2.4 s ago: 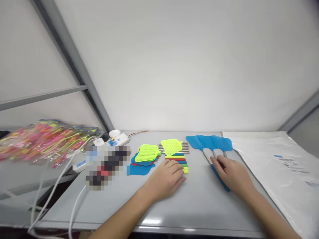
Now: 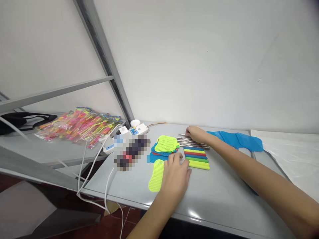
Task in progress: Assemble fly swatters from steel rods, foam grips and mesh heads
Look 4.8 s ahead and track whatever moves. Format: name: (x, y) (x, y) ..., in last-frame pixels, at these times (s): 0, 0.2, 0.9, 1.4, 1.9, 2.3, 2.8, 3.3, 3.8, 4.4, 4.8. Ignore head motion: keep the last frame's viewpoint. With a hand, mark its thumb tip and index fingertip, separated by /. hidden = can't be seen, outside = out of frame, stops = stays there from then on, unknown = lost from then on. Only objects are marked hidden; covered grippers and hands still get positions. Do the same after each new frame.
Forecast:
lime green mesh swatter head: (158, 175) (158, 175) (158, 175) (158, 175) (158, 175) (158, 175) (158, 175) (158, 175) (158, 175) (166, 185) (222, 157)
telescopic steel rod: (192, 137) (193, 128) (233, 157) (219, 158) (232, 163) (208, 188) (185, 206) (194, 181) (183, 186) (145, 171) (180, 172)
lime green foam grip: (199, 167) (199, 168) (197, 176) (194, 177) (199, 181) (189, 194) (182, 194) (176, 195) (172, 200) (146, 205) (171, 206)
left hand: (188, 169)/(189, 165) (187, 171)/(189, 170) (203, 177)/(205, 172) (201, 175)/(203, 170) (204, 182)/(209, 179) (195, 195)/(200, 195) (180, 215)/(181, 230) (165, 199)/(168, 219) (171, 207)/(173, 224) (144, 180)/(151, 198) (180, 184)/(185, 188)
right hand: (187, 134)/(188, 136) (190, 126)/(190, 127) (243, 130)/(241, 158) (220, 136)/(224, 163) (230, 143)/(236, 174) (218, 154)/(205, 160) (194, 165)/(193, 201) (209, 144)/(207, 171) (184, 151)/(183, 172) (164, 188)/(169, 168) (228, 159)/(224, 156)

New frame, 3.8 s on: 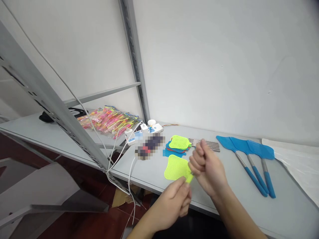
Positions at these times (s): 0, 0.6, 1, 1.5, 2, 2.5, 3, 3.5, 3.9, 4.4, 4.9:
lime green mesh swatter head: (176, 168) (179, 174) (231, 151) (252, 153) (248, 152) (250, 150) (246, 146) (249, 148) (305, 139) outside outside
telescopic steel rod: (200, 164) (165, 157) (194, 161) (218, 172) (218, 173) (218, 170) (219, 168) (227, 174) (248, 172) (259, 179) (263, 178)
lime green foam grip: (188, 181) (166, 183) (186, 188) hidden hidden hidden hidden (201, 214) (195, 223) (185, 230) (184, 232)
left hand: (188, 183)/(189, 198) (165, 164)/(170, 179) (194, 170)/(198, 175) (214, 177)/(218, 187) (214, 177)/(218, 188) (219, 176)/(213, 185) (220, 172)/(220, 181) (225, 178)/(224, 194) (230, 189)/(226, 206) (225, 198)/(216, 215) (226, 199)/(220, 217)
right hand: (202, 139)/(200, 155) (178, 177)/(182, 162) (237, 153)/(233, 153) (255, 158)/(251, 157) (249, 157)/(246, 156) (246, 156)/(244, 158) (237, 155)/(234, 165) (235, 159)/(226, 162) (279, 152)/(259, 149) (288, 154)/(276, 166) (248, 179)/(240, 186)

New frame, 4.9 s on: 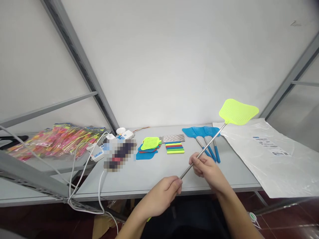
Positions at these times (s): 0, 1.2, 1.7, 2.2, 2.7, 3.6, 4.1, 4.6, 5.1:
lime green mesh swatter head: (238, 112) (266, 93) (258, 85) (272, 101) (275, 106) (280, 116) (256, 142) (242, 144) (216, 140)
telescopic steel rod: (201, 153) (215, 141) (217, 137) (218, 150) (223, 150) (208, 146) (188, 154) (184, 153) (168, 152)
lime green foam grip: (149, 218) hidden hidden hidden (150, 188) (146, 170) (126, 166) (141, 160) (128, 161)
left hand: (181, 177)/(179, 194) (168, 188)/(170, 205) (168, 188)/(170, 203) (153, 194)/(153, 205) (151, 188)/(152, 195) (148, 170)/(147, 176) (126, 162)/(126, 166) (144, 155)/(143, 162) (130, 155)/(130, 160)
right hand: (193, 157)/(191, 164) (200, 151)/(195, 154) (187, 161)/(185, 167) (208, 150)/(203, 157) (227, 144)/(219, 154) (205, 139)/(200, 149) (231, 136)/(233, 141) (201, 139)/(187, 137) (218, 140)/(212, 134)

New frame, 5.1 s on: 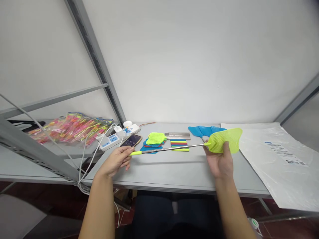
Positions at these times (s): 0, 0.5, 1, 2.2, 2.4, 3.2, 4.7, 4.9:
lime green mesh swatter head: (224, 141) (207, 140) (202, 117) (214, 130) stops
telescopic steel rod: (173, 149) (177, 148) (192, 138) (217, 141) stops
lime green foam grip: (134, 153) (161, 153) (186, 148) (220, 152) stops
left hand: (136, 147)/(135, 153) (162, 148)/(162, 155) (184, 152)/(188, 147) (171, 146)/(175, 145) (172, 145)/(175, 146) (220, 162)/(216, 146) (167, 147)/(169, 146) (173, 152)/(173, 151)
right hand: (228, 141)/(221, 134) (204, 143)/(209, 133) (184, 147)/(180, 146) (223, 144)/(223, 147) (231, 150)/(228, 153) (227, 153)/(222, 149) (170, 130)/(171, 132) (169, 129)/(171, 132)

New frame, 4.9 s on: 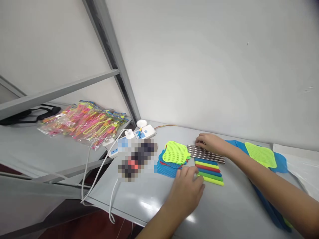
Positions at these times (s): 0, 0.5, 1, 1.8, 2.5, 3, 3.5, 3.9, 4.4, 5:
telescopic steel rod: (205, 149) (205, 140) (270, 137) (240, 200) (221, 194) (217, 206) (249, 219) (255, 195) (257, 205) (169, 178)
lime green foam grip: (210, 180) (211, 180) (212, 192) (198, 199) (197, 196) (196, 200) (205, 202) (212, 199) (215, 210) (175, 213)
left hand: (203, 186)/(203, 183) (202, 187)/(203, 178) (203, 196)/(204, 190) (204, 204)/(206, 204) (204, 199)/(207, 200) (206, 202)/(210, 212) (215, 215)/(217, 219) (186, 165)/(205, 177) (195, 174)/(214, 188) (176, 186)/(177, 206)
right hand: (197, 143)/(197, 147) (202, 140)/(202, 140) (261, 124)/(265, 131) (243, 176)/(234, 204) (213, 178)/(211, 199) (207, 180)/(199, 205) (260, 191)/(244, 218) (286, 169)/(276, 201) (273, 177)/(256, 208) (177, 156)/(176, 144)

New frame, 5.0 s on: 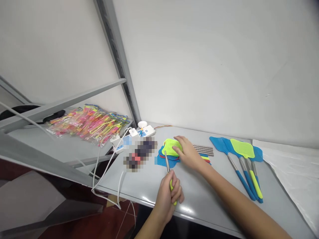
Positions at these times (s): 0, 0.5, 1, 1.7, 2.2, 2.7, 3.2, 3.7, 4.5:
lime green mesh swatter head: (172, 147) (172, 147) (198, 136) (199, 139) (201, 141) (208, 142) (206, 147) (249, 126) (275, 110)
telescopic steel rod: (167, 163) (167, 159) (181, 165) (185, 166) (191, 169) (193, 171) (201, 178) (223, 164) (235, 153)
lime green foam grip: (172, 191) (170, 192) (174, 187) (179, 181) (183, 182) (188, 184) (196, 212) (190, 226) (185, 221)
left hand: (173, 169)/(174, 184) (169, 163)/(174, 178) (183, 171)/(186, 182) (185, 173)/(187, 185) (191, 174)/(191, 190) (197, 175)/(196, 188) (204, 171)/(206, 171) (210, 184)/(208, 199) (208, 182)/(207, 195)
right hand: (174, 146)/(173, 138) (176, 152)/(169, 150) (207, 140)/(208, 136) (209, 142)/(208, 139) (212, 145)/(212, 142) (222, 147)/(221, 143) (202, 165)/(191, 164) (241, 138)/(233, 143) (253, 133)/(242, 141)

